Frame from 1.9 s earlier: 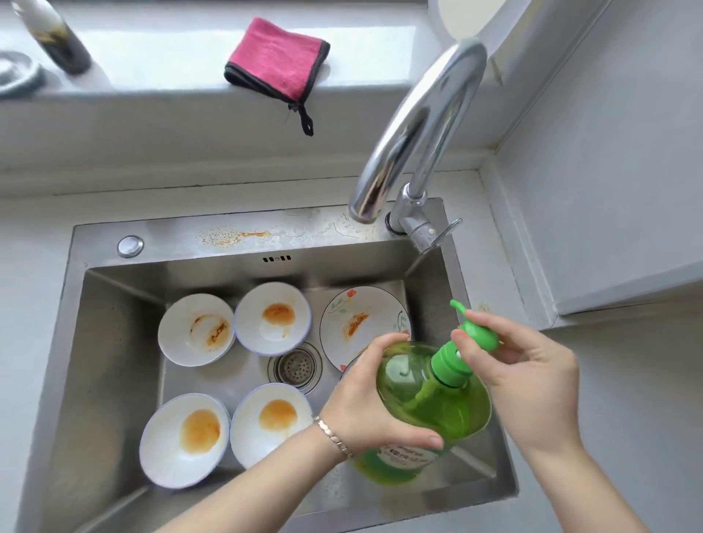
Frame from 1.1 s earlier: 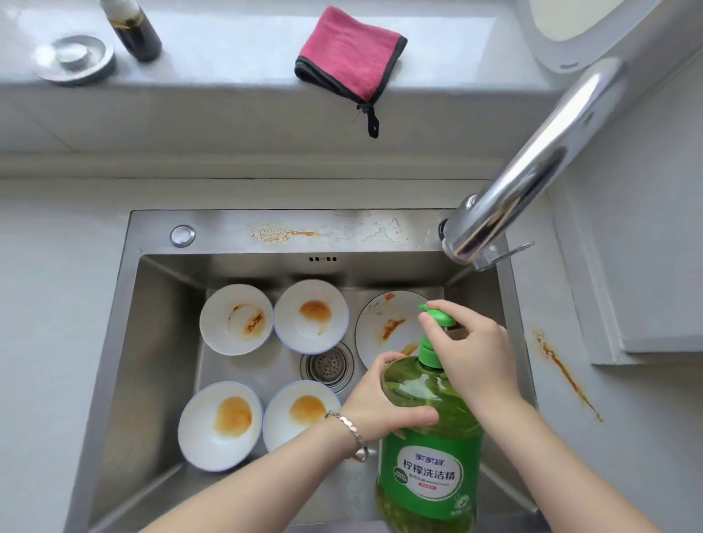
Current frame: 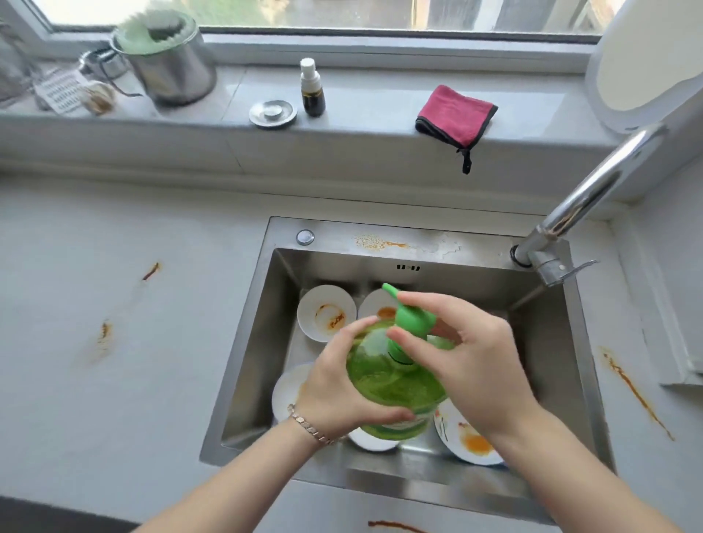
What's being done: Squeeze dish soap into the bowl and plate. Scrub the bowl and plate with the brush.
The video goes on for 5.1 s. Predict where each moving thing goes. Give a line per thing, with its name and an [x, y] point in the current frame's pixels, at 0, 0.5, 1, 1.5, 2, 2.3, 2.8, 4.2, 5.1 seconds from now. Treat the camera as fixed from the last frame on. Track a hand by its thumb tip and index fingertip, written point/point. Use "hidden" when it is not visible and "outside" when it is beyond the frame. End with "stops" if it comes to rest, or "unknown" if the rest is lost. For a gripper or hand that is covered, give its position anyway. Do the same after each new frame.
green dish soap pump bottle: [395, 371] [158, 342] [171, 304] [200, 319] stops
long-handled beige dish brush: hidden hidden hidden hidden hidden hidden hidden [461, 419] [468, 391]
white bowl with blue rim: [379, 307] [379, 307] [379, 307] [379, 307] [379, 307] [379, 307] [379, 307] [379, 307] [390, 317]
left hand: [415, 418]/[385, 323] [205, 339]/[130, 306] [214, 323]/[147, 321] [449, 308]/[443, 310] outside outside outside [333, 393]/[339, 393] [373, 339]/[369, 331]
right hand: [389, 333]/[391, 286] [286, 386]/[287, 368] [321, 399]/[321, 386] [553, 380]/[543, 377] unknown

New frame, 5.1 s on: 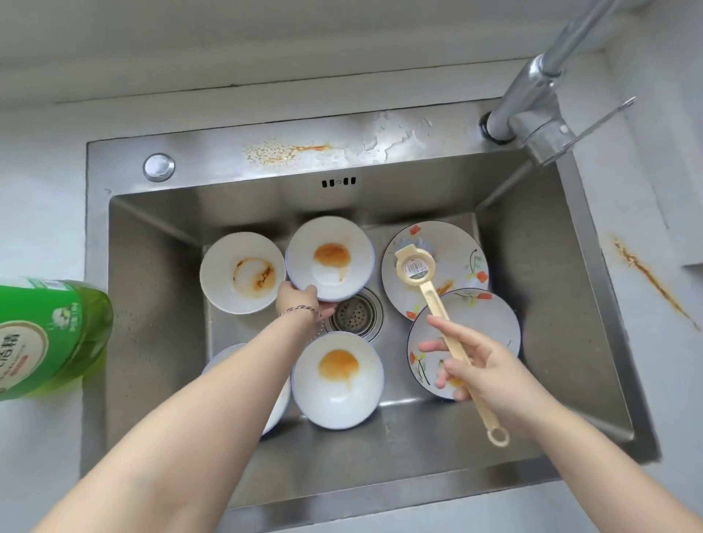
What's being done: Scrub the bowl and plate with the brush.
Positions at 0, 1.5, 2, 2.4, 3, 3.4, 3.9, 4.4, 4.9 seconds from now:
long-handled beige dish brush: [450, 339] outside [547, 427] outside outside outside outside [539, 495] [686, 404]
white bowl with blue rim: [330, 258] [383, 529] outside outside hidden hidden outside outside outside
left hand: [313, 293]/[306, 282] [323, 521]/[253, 417] [341, 517]/[243, 417] [343, 513]/[220, 431] outside/[210, 480] outside/[221, 476] [254, 513]/[240, 411] [254, 513]/[248, 426] [198, 477]/[190, 380]
right hand: [442, 363]/[422, 319] outside [541, 463]/[455, 445] outside outside outside outside [537, 510]/[427, 475] [647, 402]/[613, 303]

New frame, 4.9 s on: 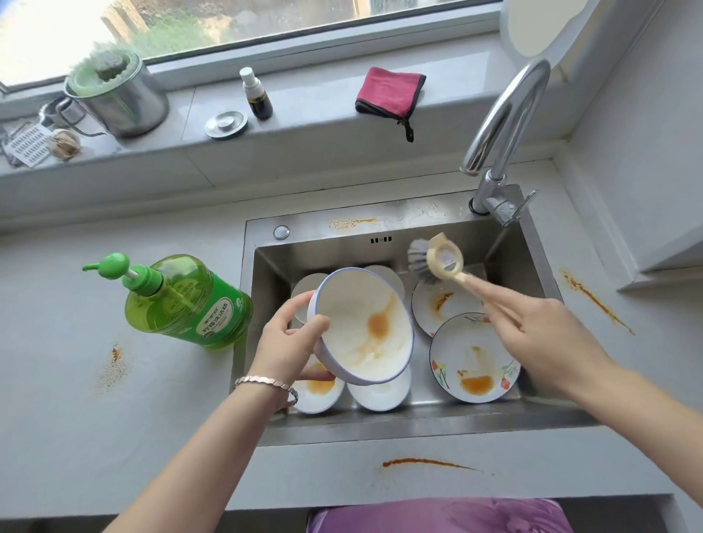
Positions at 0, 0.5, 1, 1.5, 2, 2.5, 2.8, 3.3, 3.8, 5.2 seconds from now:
long-handled beige dish brush: [500, 304] [464, 324] [450, 320] [464, 338] [459, 339] [423, 376] [466, 311] [472, 312] [419, 375] [424, 393]
white bowl with blue rim: [361, 325] [385, 330] [375, 292] [355, 318] [363, 326] [356, 314] [375, 334] [380, 339] [373, 326] [371, 310]
left hand: [326, 321]/[325, 290] [348, 280]/[361, 267] [373, 332]/[315, 285] [320, 309]/[309, 267] [338, 318]/[336, 262] [328, 295]/[329, 256] [337, 310]/[349, 279] [343, 312]/[359, 285] [342, 311]/[340, 285] [318, 285]/[333, 264]
right hand: [480, 300]/[456, 262] [427, 330]/[424, 326] [416, 315]/[419, 314] [436, 332]/[393, 311] [442, 328]/[399, 315] [402, 367]/[366, 352] [442, 301]/[379, 292] [464, 311]/[391, 305] [398, 355]/[371, 319] [389, 378]/[359, 351]

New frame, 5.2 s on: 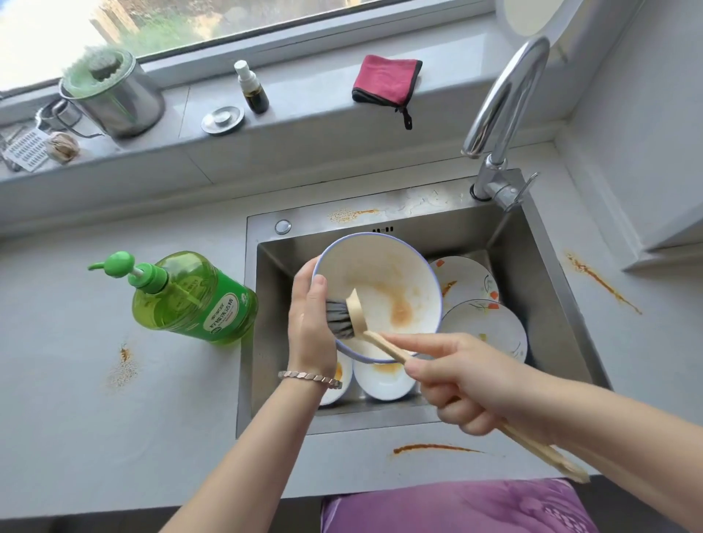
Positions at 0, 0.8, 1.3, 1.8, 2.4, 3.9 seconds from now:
long-handled beige dish brush: [434, 376] [453, 310] [435, 368] [486, 308] [484, 340] [473, 340]
white bowl with blue rim: [377, 297] [388, 319] [382, 322] [363, 320] [413, 337] [374, 337]
left hand: [323, 274]/[337, 253] [347, 295]/[353, 272] [342, 298]/[347, 277] [318, 310]/[321, 294] [440, 401]/[436, 365] [392, 362]/[380, 337]
right hand: [398, 362]/[367, 337] [436, 309]/[390, 294] [419, 369]/[375, 362] [446, 303]/[444, 289] [444, 325]/[440, 325] [438, 332]/[414, 320]

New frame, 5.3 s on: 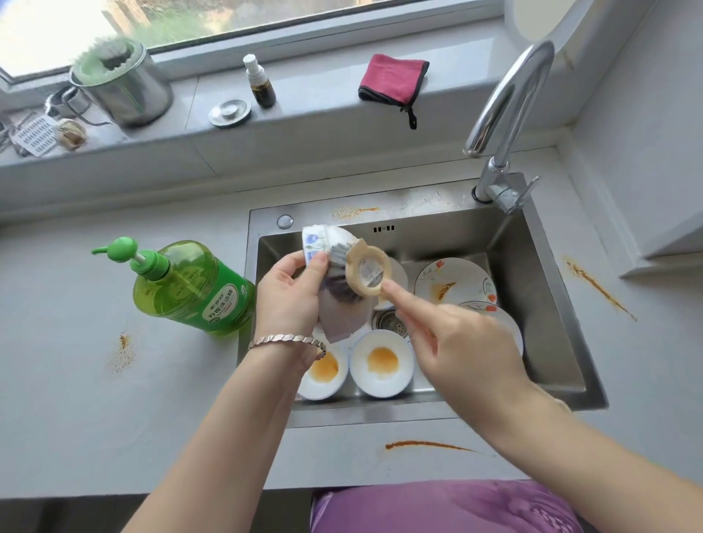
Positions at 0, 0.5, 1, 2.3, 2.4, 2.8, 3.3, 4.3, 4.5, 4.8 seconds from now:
long-handled beige dish brush: [434, 327] [432, 338] [420, 342] [455, 334] [454, 333] [462, 317] [452, 313] [463, 323] [454, 330] [439, 339]
white bowl with blue rim: [338, 284] [337, 270] [331, 237] [354, 332] [351, 331] [356, 324] [356, 332] [358, 308] [339, 284] [344, 292]
left hand: [324, 253]/[332, 252] [323, 241]/[327, 239] [309, 220]/[307, 221] [351, 322]/[358, 319] [349, 323]/[358, 319] [347, 316]/[356, 307] [348, 323]/[359, 311] [348, 298]/[352, 281] [308, 263]/[316, 255] [315, 269]/[322, 263]
right hand: [406, 317]/[383, 286] [406, 326]/[384, 296] [398, 329]/[387, 298] [429, 329]/[404, 309] [428, 326]/[403, 304] [437, 310]/[412, 286] [422, 306]/[397, 292] [443, 304]/[427, 294] [430, 309]/[414, 291] [415, 327]/[404, 294]

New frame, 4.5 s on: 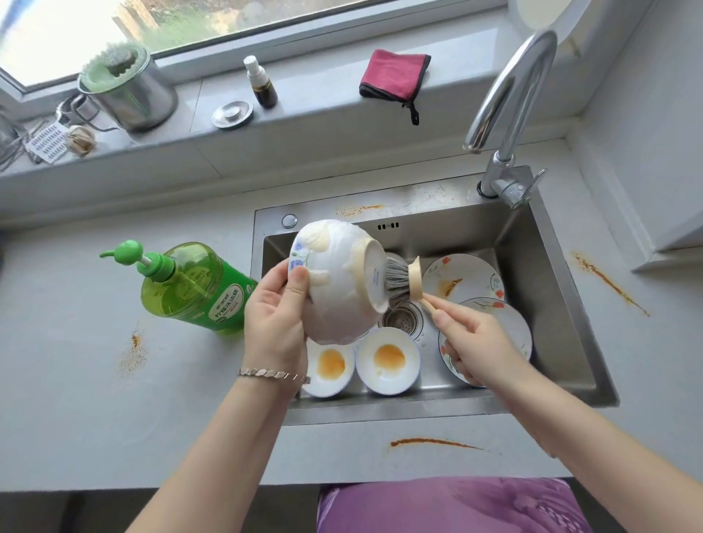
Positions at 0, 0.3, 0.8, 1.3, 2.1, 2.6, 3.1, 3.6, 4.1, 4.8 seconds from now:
long-handled beige dish brush: [456, 327] [439, 337] [441, 335] [449, 324] [415, 338] [423, 339] [525, 328] [529, 331] [517, 328] [463, 303]
white bowl with blue rim: [338, 282] [344, 290] [346, 300] [356, 305] [320, 343] [322, 343] [391, 331] [383, 343] [386, 371] [386, 371]
white bowl with blue rim: [388, 360] [388, 360] [388, 360] [388, 360] [388, 360] [392, 362] [474, 346] [477, 350] [459, 346] [362, 306]
left hand: [306, 262]/[314, 254] [315, 268]/[321, 262] [317, 275]/[323, 269] [330, 280]/[336, 273] [311, 333]/[316, 330] [318, 337]/[320, 335] [396, 333]/[394, 333] [398, 369]/[399, 365] [408, 343]/[411, 347] [343, 325]/[316, 278]
right hand: [431, 307]/[415, 288] [415, 325]/[404, 292] [418, 325]/[401, 296] [424, 309]/[411, 287] [402, 346]/[398, 332] [419, 346]/[403, 333] [512, 340]/[502, 319] [513, 344]/[502, 323] [498, 340]/[488, 318] [447, 298]/[407, 287]

